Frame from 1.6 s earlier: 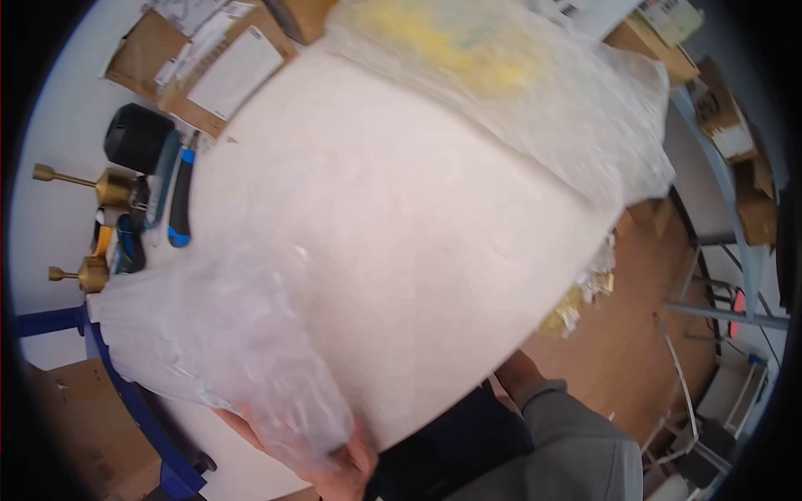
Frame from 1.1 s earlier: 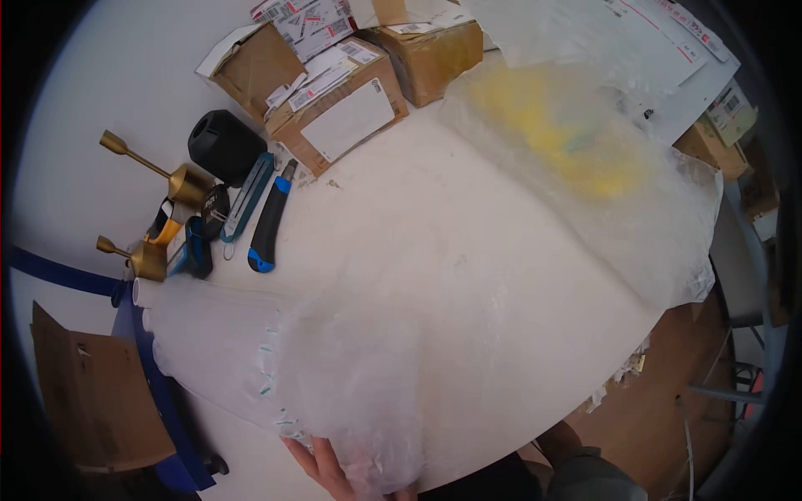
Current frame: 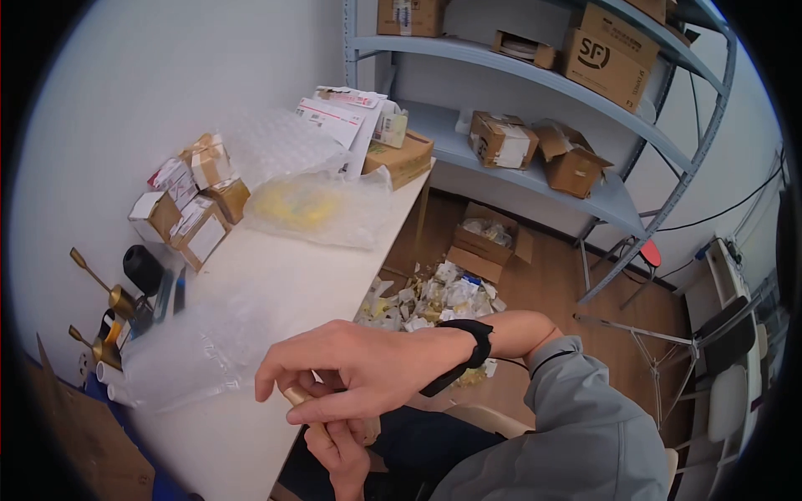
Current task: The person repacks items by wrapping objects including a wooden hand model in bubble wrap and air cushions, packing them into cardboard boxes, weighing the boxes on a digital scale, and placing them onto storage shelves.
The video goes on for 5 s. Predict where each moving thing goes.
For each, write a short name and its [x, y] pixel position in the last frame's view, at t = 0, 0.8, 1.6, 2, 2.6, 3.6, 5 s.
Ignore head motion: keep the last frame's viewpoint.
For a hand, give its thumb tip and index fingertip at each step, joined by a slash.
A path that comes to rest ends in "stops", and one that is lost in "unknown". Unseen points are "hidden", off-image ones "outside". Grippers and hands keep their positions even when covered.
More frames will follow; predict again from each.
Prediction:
tan wrapping strip: [307, 407] [343, 406] [313, 421] [361, 390] [343, 314] [227, 238] [211, 271]
left hand: [330, 417]/[347, 418] [218, 459]/[262, 465] [307, 409]/[322, 420] [360, 399]/[339, 379] [285, 438]/[242, 425] [240, 441]/[203, 436] [235, 446]/[207, 443]
right hand: [307, 416]/[276, 395] [407, 346]/[411, 353] [366, 412]/[331, 399] [365, 386]/[340, 382] [325, 275]/[309, 302] [240, 257]/[226, 235] [251, 320]/[234, 297]

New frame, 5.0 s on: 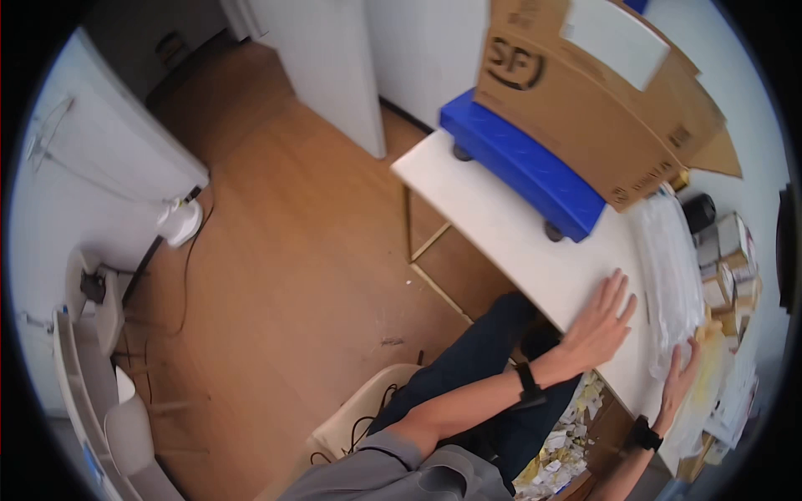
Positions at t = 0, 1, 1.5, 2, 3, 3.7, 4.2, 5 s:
clear air cushion package: [670, 278] [670, 278] [674, 288] [664, 278] [661, 283] [682, 279] [655, 284] [661, 293]
left hand: [627, 330]/[630, 295] [620, 326]/[629, 299] [692, 350]/[714, 321] [685, 338]/[704, 314] [685, 352]/[690, 337] [707, 281]/[701, 278] [676, 290]/[673, 294] [634, 24]/outside
right hand: [678, 354]/[692, 340] [694, 362]/[703, 354] [692, 363]/[699, 354] [713, 322]/[710, 317] [717, 311]/[710, 315] [660, 406]/[678, 377] [651, 370]/[672, 346] [642, 375]/[688, 338]

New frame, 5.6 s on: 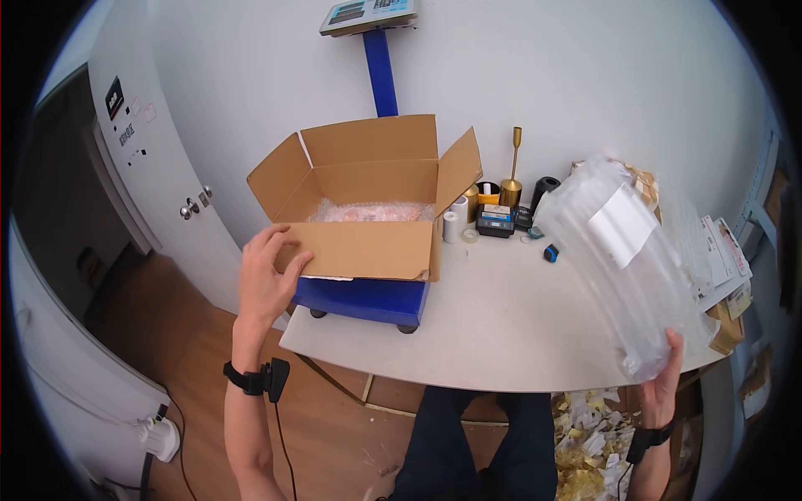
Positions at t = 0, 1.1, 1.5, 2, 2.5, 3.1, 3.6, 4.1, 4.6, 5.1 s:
clear air cushion package: [617, 266] [352, 176] [362, 183] [347, 180] [340, 186] [341, 196] [343, 194] [345, 193] stops
SF Express cardboard box with white label: [366, 219] [355, 214] [354, 212] [354, 210] [354, 211] [350, 213] [342, 209] [342, 201] stops
left hand: [303, 254]/[292, 243] [320, 263]/[284, 196] [322, 238]/[298, 194] [327, 244]/[307, 206] [324, 247]/[305, 219] [323, 245]/[305, 218] [316, 242]/[300, 213] [261, 193]/[239, 164] [335, 208]/[328, 189] [330, 212]/[322, 197]
right hand: [668, 329]/[651, 311] [407, 140]/[408, 154] [413, 160]/[439, 166] [401, 191]/[424, 186] [378, 192]/[415, 177] [348, 170]/[379, 139] [356, 178]/[383, 154] [384, 205]/[395, 185] [360, 194]/[368, 174] [373, 192]/[393, 172]

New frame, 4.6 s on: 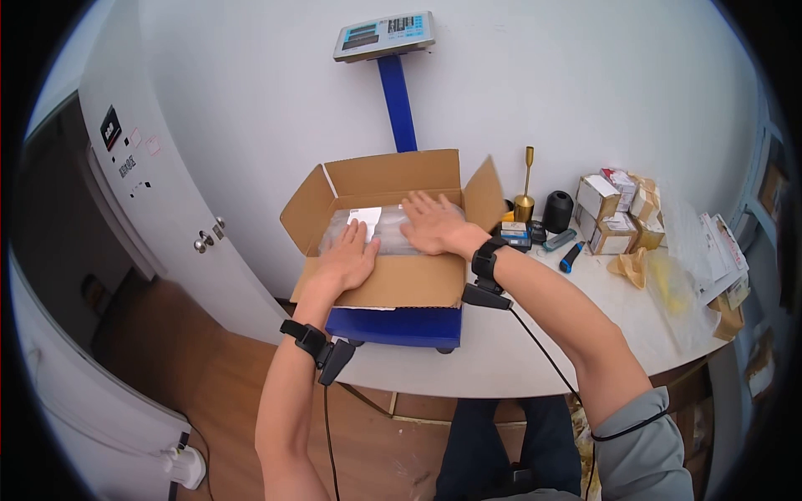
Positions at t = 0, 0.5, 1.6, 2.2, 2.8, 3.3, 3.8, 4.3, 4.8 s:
SF Express cardboard box with white label: [386, 244] [386, 244] [392, 240] [385, 243] [390, 237] [393, 246] [396, 244] [391, 253] [399, 256]
left hand: [374, 246]/[361, 224] [367, 248]/[353, 231] [366, 249]/[352, 228] [293, 230]/[262, 210] [341, 300]/[327, 258] [334, 244]/[310, 225] [345, 220]/[322, 213] [317, 222]/[316, 236] [309, 239]/[310, 239]
right hand: [397, 230]/[399, 207] [408, 226]/[421, 203] [448, 137]/[445, 152] [424, 189]/[429, 177] [430, 182]/[452, 151] [447, 204]/[444, 202] [454, 204]/[441, 200] [440, 212]/[439, 198] [459, 206]/[456, 209]

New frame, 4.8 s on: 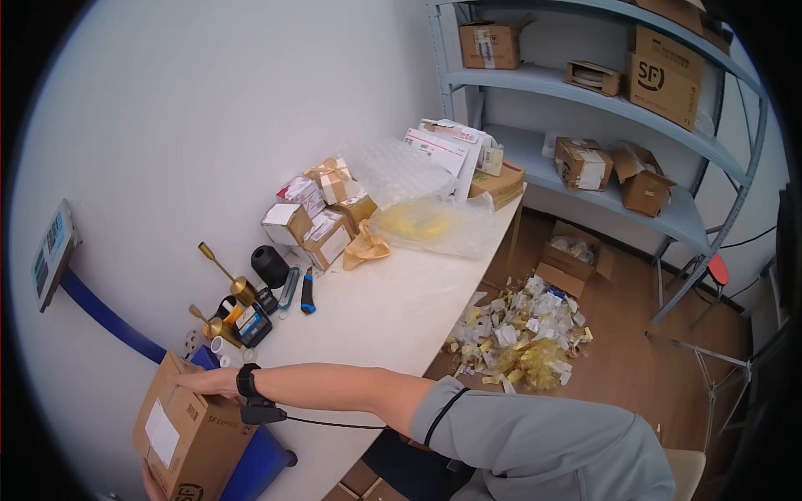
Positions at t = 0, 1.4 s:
SF Express cardboard box with white label: [194, 432] [450, 233]
left hand: [146, 476]/[150, 469] [281, 281]/[275, 259]
right hand: [173, 375]/[184, 365] [529, 210]/[503, 218]

